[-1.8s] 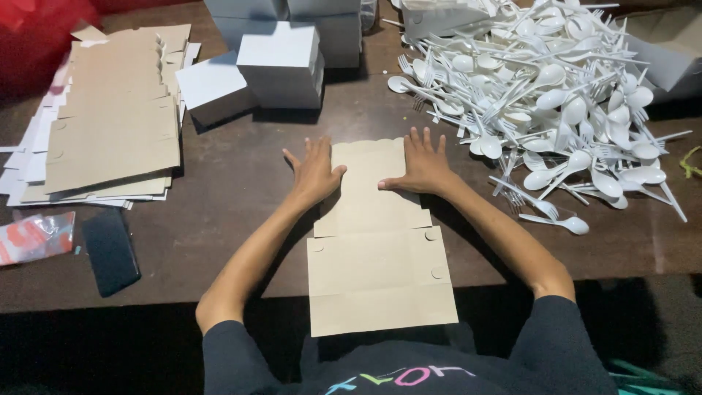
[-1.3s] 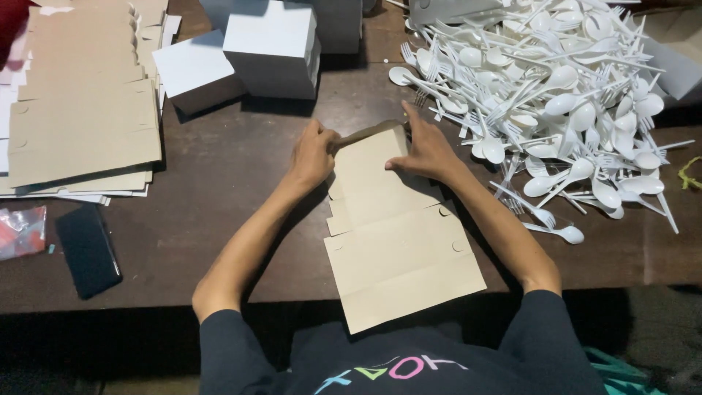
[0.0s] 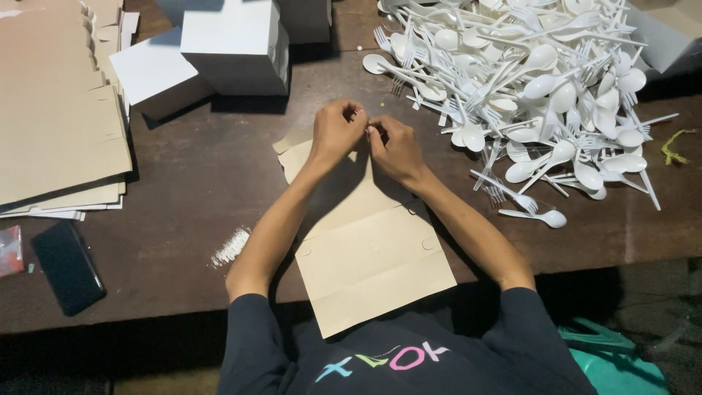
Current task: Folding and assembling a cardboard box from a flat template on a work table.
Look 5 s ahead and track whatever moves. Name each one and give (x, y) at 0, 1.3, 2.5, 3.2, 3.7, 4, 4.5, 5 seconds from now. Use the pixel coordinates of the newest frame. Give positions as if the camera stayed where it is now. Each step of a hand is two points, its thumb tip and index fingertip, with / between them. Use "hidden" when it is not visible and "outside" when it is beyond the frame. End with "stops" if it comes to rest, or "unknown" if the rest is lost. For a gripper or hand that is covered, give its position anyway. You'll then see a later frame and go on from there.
brown cardboard box template: (360, 225) (362, 200) (356, 188) (355, 188) (355, 179) stops
left hand: (361, 113)/(363, 113) (355, 103)/(345, 99) (355, 98)/(352, 100) (356, 98)/(353, 104) (353, 100)/(353, 107) (354, 100)/(353, 107) (353, 100)/(353, 106) (355, 102)/(349, 99)
right hand: (372, 128)/(367, 122) (372, 95)/(382, 62) (366, 86)/(388, 52) (364, 90)/(383, 54) (367, 92)/(380, 55) (365, 92)/(379, 55) stops

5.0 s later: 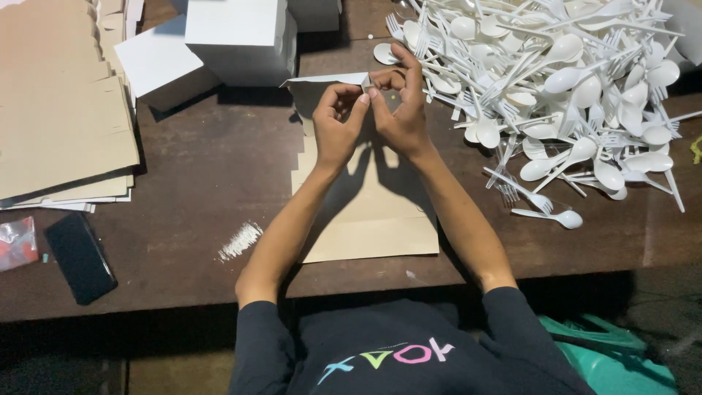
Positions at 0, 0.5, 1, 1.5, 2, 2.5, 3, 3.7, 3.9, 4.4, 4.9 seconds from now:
brown cardboard box template: (365, 173) (367, 172) (366, 172) (361, 173) (360, 174) (349, 180) (345, 186) (343, 191) (343, 193) (343, 196) (361, 198)
left hand: (365, 95)/(360, 93) (365, 95)/(363, 95) (362, 95)/(363, 99) (355, 95)/(361, 101) (352, 95)/(361, 95) (356, 94)/(358, 104) (352, 97)/(351, 111) (349, 99)/(353, 109) (352, 102)/(355, 111) (354, 111)/(353, 114) (334, 143)/(322, 116)
right hand: (372, 88)/(393, 48) (377, 90)/(386, 58) (373, 91)/(385, 60) (371, 91)/(386, 64) (368, 92)/(386, 61) (379, 91)/(386, 73) (367, 100)/(372, 76) (360, 103)/(360, 97) (364, 102)/(362, 101) (381, 97)/(375, 99) (399, 109)/(401, 106)

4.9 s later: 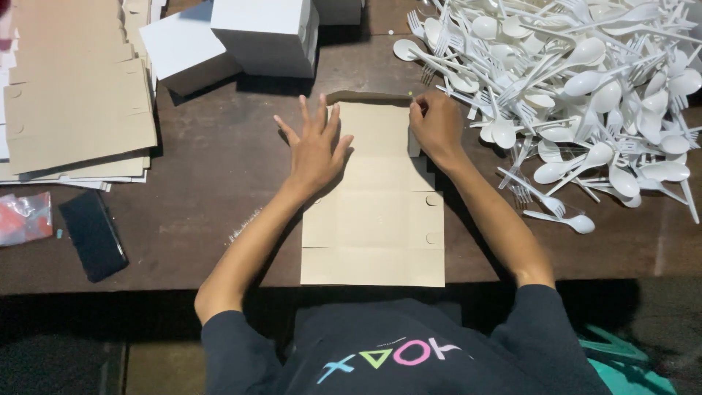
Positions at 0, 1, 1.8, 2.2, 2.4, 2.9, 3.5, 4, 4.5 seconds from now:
brown cardboard box template: (372, 192) (375, 197) (374, 206) (377, 207) (377, 207) (372, 202) stops
left hand: (349, 135)/(339, 107) (330, 139)/(308, 115) (333, 142)/(329, 132) (329, 136)/(326, 125) (326, 127)/(315, 109) (319, 114)/(323, 120) (316, 116)/(322, 123) (320, 116)/(325, 122) (325, 120)/(312, 118)
right hand: (416, 105)/(418, 102) (353, 139)/(358, 121) (334, 112)/(336, 112) (344, 118)/(341, 114) (347, 117)/(342, 112) (337, 117)/(330, 103) (334, 122)/(325, 106) (333, 120)/(323, 108) (336, 120)/(337, 87)

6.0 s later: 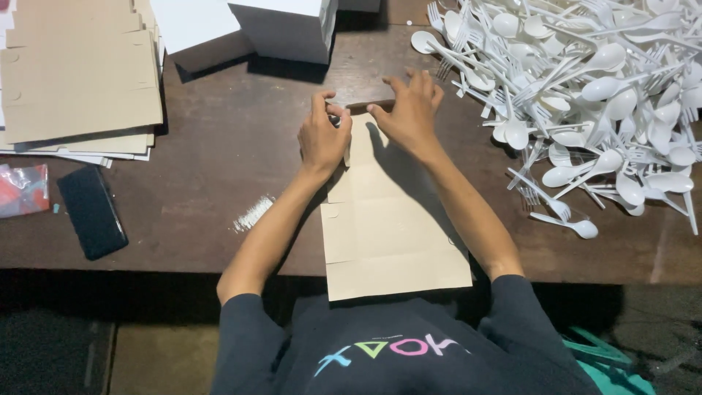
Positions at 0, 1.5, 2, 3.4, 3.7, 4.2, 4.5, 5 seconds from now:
brown cardboard box template: (391, 201) (392, 209) (385, 214) (386, 199) (386, 185) (386, 193) (379, 190) (383, 199)
left hand: (345, 113)/(332, 97) (346, 125)/(354, 114) (346, 128)/(354, 122) (389, 217)/(389, 191) (390, 200)/(389, 170) (386, 195)/(380, 172) (381, 196)/(368, 178) (368, 220)/(357, 208)
right hand: (373, 109)/(385, 82) (414, 112)/(412, 104) (414, 122)/(409, 114) (390, 203)/(390, 185) (391, 182)/(387, 164) (401, 207)/(424, 187) (398, 218)/(411, 184) (417, 169)/(426, 157)

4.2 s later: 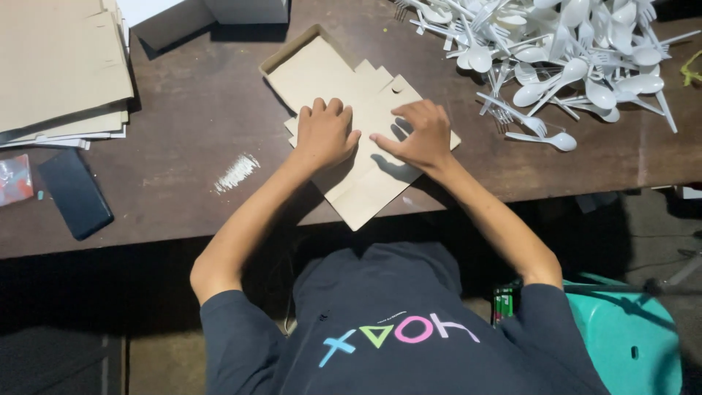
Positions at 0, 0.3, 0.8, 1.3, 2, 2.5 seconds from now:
brown cardboard box template: (356, 129) (351, 130) (357, 141) (380, 148) (376, 148) (374, 152)
left hand: (358, 133)/(349, 113) (352, 133)/(339, 120) (344, 161)/(332, 152) (383, 181)/(367, 169) (322, 118)/(283, 95) (344, 124)/(318, 75)
right hand: (372, 139)/(392, 115) (374, 155)/(382, 122) (386, 107)/(394, 95) (364, 98)/(352, 80) (407, 95)/(434, 71) (387, 98)/(399, 69)

